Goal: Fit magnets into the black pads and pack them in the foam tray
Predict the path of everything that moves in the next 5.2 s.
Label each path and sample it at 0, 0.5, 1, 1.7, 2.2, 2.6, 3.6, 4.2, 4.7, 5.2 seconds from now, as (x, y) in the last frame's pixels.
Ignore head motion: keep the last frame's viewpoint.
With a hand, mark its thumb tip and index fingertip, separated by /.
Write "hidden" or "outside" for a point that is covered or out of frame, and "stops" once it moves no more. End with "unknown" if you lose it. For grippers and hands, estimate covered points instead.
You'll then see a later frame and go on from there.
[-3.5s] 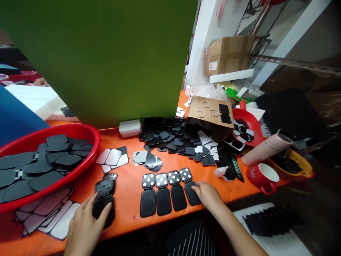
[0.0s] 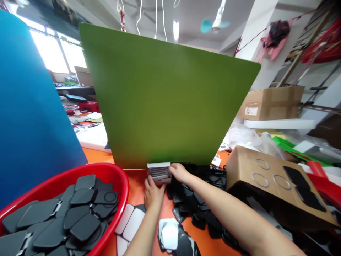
small white cardboard box: (159, 174) (156, 174) (156, 173) (152, 177) (152, 176) (156, 180) (158, 179) (159, 177) (157, 177) (156, 176)
left hand: (163, 181)/(149, 174) (154, 181)/(142, 176) (151, 182)/(141, 173) (163, 186)/(143, 179) (161, 187)/(143, 177) (162, 188)/(143, 177) (148, 177)/(149, 171) (152, 169)/(151, 165) (155, 165)/(153, 164) (147, 171)/(145, 171)
right hand: (170, 168)/(169, 173) (165, 167)/(166, 173) (163, 166)/(164, 171) (159, 178)/(160, 185) (158, 160)/(158, 167) (145, 162)/(145, 168) (163, 181)/(164, 182) (167, 173)/(162, 169) (165, 176)/(161, 173) (163, 184)/(158, 178)

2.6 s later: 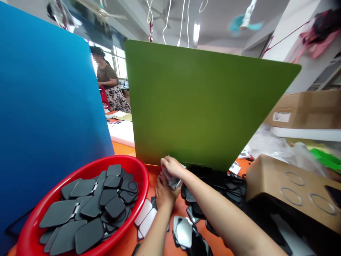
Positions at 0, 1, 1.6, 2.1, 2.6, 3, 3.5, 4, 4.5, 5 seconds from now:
small white cardboard box: (173, 178) (176, 177) (177, 176) (174, 175) (174, 174) (174, 176) (175, 174) (178, 175) stops
left hand: (178, 186)/(161, 173) (167, 174)/(168, 168) (170, 167)/(169, 163) (172, 163)/(170, 163) (165, 168)/(163, 168) (162, 171)/(159, 170) (164, 176)/(162, 175) (176, 176)/(170, 162) (178, 171)/(173, 163) (179, 171)/(177, 163)
right hand: (164, 159)/(164, 165) (181, 180)/(181, 181) (184, 173)/(178, 169) (181, 176)/(177, 172) (179, 183)/(175, 177) (180, 184)/(173, 179) (180, 182)/(176, 181) (186, 174)/(181, 170) (181, 169)/(176, 166) (179, 167)/(178, 167)

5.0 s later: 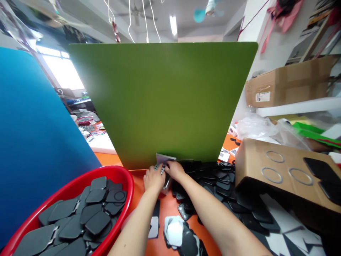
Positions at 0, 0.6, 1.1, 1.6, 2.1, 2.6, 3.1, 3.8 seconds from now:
silver stick of stacked magnets: hidden (165, 153) outside outside outside hidden hidden outside
left hand: (164, 172)/(162, 164) (164, 173)/(161, 165) (165, 172)/(158, 170) (195, 207)/(187, 188) outside outside outside unknown
right hand: (165, 167)/(165, 167) (170, 148)/(169, 146) outside unknown

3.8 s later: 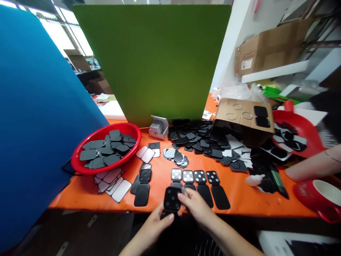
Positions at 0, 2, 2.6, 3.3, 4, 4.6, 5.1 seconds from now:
black hinged pad: (172, 201) (182, 203) (178, 199) (184, 194) (183, 197) (186, 203) (192, 211)
silver stick of stacked magnets: (186, 194) (199, 211) (181, 197) (184, 199) (186, 201) (191, 199) (189, 200)
left hand: (173, 214)/(178, 204) (126, 248)/(134, 235) (180, 210)/(180, 195) (181, 209)/(185, 189) unknown
right hand: (178, 193)/(181, 200) (188, 194)/(192, 203) (185, 196)/(184, 203) (184, 196)/(186, 201) (183, 202)/(185, 204) (194, 195)/(189, 204) (197, 206)/(194, 212)

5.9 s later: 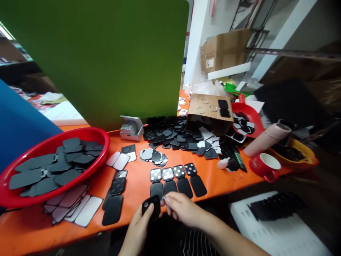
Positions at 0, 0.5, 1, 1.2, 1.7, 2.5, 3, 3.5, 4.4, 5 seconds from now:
black hinged pad: (151, 207) (152, 226) (140, 208) (143, 213) (143, 221) (141, 189) stops
silver stick of stacked magnets: (164, 201) (173, 233) (166, 225) (171, 230) (167, 239) (190, 218) (176, 210) (171, 216) (173, 204) (173, 200)
left hand: (155, 205)/(159, 200) (151, 230)/(160, 211) (145, 206)/(146, 202) (148, 216)/(150, 204) (148, 231)/(156, 215) (143, 175)/(141, 168) (154, 199)/(158, 193) (163, 202)/(166, 197) (163, 203)/(166, 210) (165, 203)/(167, 208)
right hand: (165, 196)/(162, 207) (157, 209)/(158, 223) (153, 204)/(149, 216) (153, 209)/(152, 220) (156, 208)/(155, 222) (184, 190)/(180, 203) (173, 190)/(170, 191) (169, 198)/(168, 195) (168, 201)/(169, 198) (169, 202)/(169, 198)

